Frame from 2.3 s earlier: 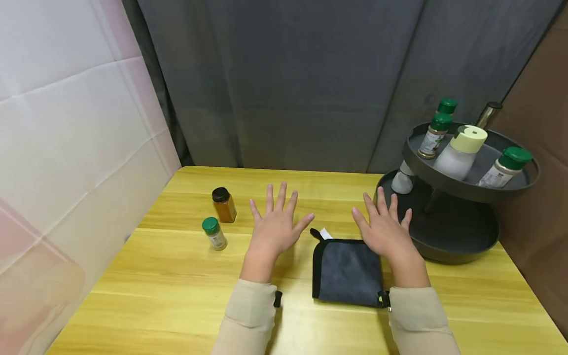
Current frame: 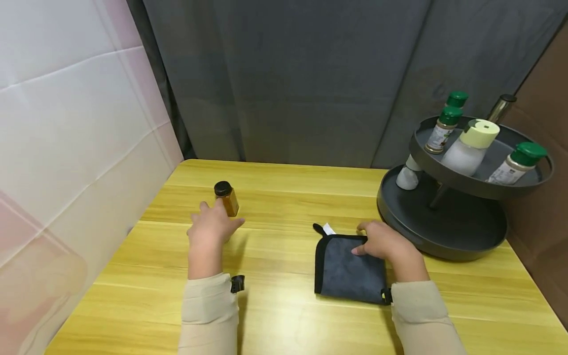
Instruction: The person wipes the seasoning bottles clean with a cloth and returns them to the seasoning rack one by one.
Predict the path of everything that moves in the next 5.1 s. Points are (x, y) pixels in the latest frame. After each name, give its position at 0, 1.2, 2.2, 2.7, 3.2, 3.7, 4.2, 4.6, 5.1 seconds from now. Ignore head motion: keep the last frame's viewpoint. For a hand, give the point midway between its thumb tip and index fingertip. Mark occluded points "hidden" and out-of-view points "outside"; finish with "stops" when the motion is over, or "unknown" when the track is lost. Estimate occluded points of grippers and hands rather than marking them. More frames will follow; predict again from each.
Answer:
small green-capped seasoning bottle: hidden (234, 228) (310, 207) (311, 209) (309, 208) (307, 207) (305, 211) (309, 213) (314, 214)
folded dark gray cloth: (351, 268) (352, 267) (350, 195) (330, 194) (329, 205) (325, 199) (317, 198) (319, 198) (333, 198)
left hand: (221, 209) (223, 218) (305, 203) (309, 205) (306, 204) (305, 204) (304, 208) (311, 211) (311, 209)
right hand: (341, 241) (343, 242) (351, 182) (317, 203) (315, 203) (310, 203) (304, 200) (301, 197) (313, 188)

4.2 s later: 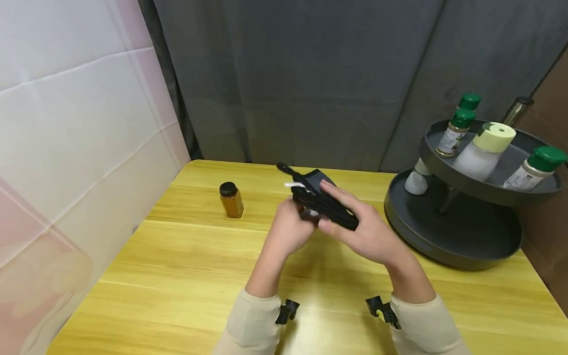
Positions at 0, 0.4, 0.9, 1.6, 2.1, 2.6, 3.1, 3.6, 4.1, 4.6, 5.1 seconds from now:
small green-capped seasoning bottle: (311, 213) (315, 215) (319, 216) (317, 212) (312, 202) (321, 201) (323, 202) (328, 209) (324, 206) stops
folded dark gray cloth: (323, 200) (325, 200) (340, 201) (340, 204) (345, 211) (347, 198) (338, 205) (342, 201) (337, 214) (343, 202) (339, 219)
left hand: (310, 210) (317, 213) (317, 211) (314, 206) (309, 196) (314, 194) (315, 193) (320, 198) (315, 194) stops
right hand: (310, 202) (307, 199) (319, 190) (318, 190) (335, 183) (338, 179) (319, 192) (327, 183) (320, 193) (330, 181) (326, 194)

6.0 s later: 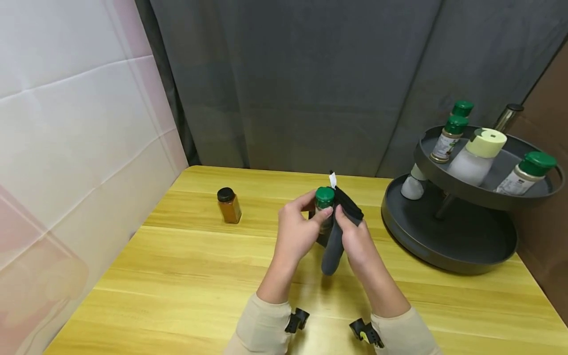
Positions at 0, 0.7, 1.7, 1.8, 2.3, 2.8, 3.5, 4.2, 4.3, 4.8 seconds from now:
folded dark gray cloth: (336, 225) (335, 212) (334, 218) (339, 211) (346, 198) (334, 222) (332, 218) (331, 220) (335, 221) (336, 215)
left hand: (315, 199) (313, 196) (305, 192) (307, 194) (322, 198) stops
right hand: (323, 199) (319, 194) (324, 195) (332, 190) (335, 181) (322, 196) (319, 196) (319, 195) (322, 194) (324, 191)

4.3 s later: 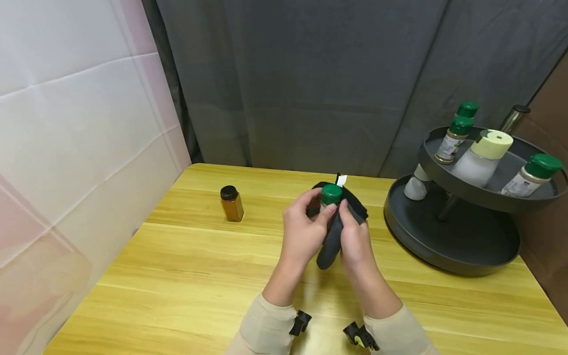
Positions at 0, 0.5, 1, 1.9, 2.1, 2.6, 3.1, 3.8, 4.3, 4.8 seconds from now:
folded dark gray cloth: (338, 221) (340, 214) (349, 201) (342, 209) (337, 221) (352, 206) (358, 200) (347, 197) (343, 216) (345, 203)
left hand: (320, 198) (321, 197) (323, 202) (322, 196) (321, 197) (327, 201) (304, 184) (325, 195) stops
right hand: (326, 194) (328, 190) (343, 180) (334, 187) (328, 196) (348, 183) (364, 181) (338, 179) (333, 188) (330, 192)

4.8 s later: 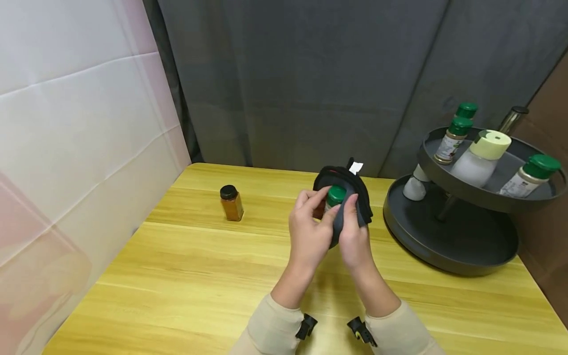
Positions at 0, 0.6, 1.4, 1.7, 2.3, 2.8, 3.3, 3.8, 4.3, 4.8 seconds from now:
folded dark gray cloth: (344, 202) (344, 201) (345, 201) (335, 220) (340, 214) (352, 201) (341, 215) (341, 211) (343, 214) (346, 218)
left hand: (323, 197) (322, 199) (321, 201) (317, 196) (320, 199) (326, 202) (320, 194) (320, 194) (310, 182) (317, 189)
right hand: (330, 191) (332, 188) (332, 187) (322, 198) (329, 194) (341, 189) (329, 192) (329, 191) (344, 197) (336, 204)

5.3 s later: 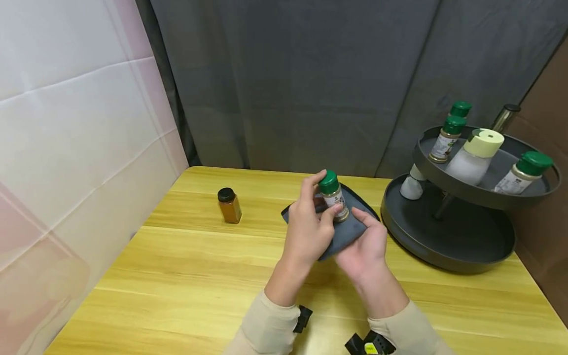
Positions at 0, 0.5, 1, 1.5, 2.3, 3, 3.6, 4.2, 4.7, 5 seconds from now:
small green-capped seasoning bottle: (334, 196) (333, 192) (324, 194) (323, 197) (323, 195) (321, 193) (325, 197) (323, 200) (328, 198) (322, 199)
folded dark gray cloth: (343, 224) (345, 219) (344, 218) (340, 228) (347, 221) (347, 218) (335, 233) (330, 236) (343, 223) (336, 231)
right hand: (333, 205) (340, 198) (343, 198) (336, 204) (347, 197) (348, 195) (332, 205) (326, 208) (341, 197) (334, 204)

